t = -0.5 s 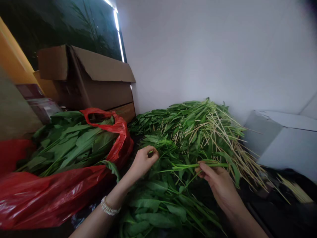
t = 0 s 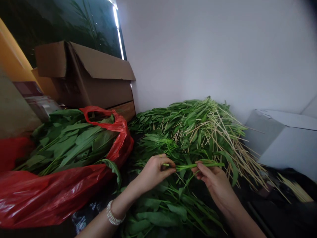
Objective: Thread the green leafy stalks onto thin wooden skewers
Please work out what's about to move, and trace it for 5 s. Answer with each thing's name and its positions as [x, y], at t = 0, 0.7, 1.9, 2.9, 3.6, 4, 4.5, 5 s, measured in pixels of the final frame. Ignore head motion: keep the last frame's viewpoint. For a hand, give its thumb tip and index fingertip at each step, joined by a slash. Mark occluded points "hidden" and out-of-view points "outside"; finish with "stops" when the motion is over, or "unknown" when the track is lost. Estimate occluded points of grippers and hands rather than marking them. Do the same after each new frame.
bunch of green leafy stalks: [192, 167] [192, 167] [194, 168] [191, 172] [190, 169] [188, 170] stops
green leafy sprig: hidden hidden hidden [161, 187] [144, 151] hidden hidden hidden
left hand: [177, 171]/[175, 169] [171, 167]/[175, 168] [181, 170]/[177, 168] [169, 166]/[171, 169] [144, 135]/[146, 143] [154, 142]/[155, 150] [179, 177]/[178, 173] [179, 176]/[175, 174]
right hand: [198, 163]/[195, 163] [192, 167]/[190, 168] [193, 164]/[194, 172] [190, 168]/[190, 177] [192, 170]/[190, 166] [189, 172]/[189, 167] [188, 173]/[187, 170] [188, 173]/[186, 172]

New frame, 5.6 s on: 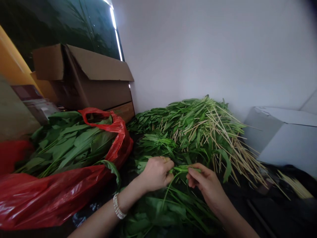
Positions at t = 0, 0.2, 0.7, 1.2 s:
green leafy sprig: hidden [146, 171] [168, 165] [170, 177]
left hand: [171, 172]/[170, 174] [164, 158]/[163, 163] [180, 169]/[178, 169] [175, 177]/[177, 175]

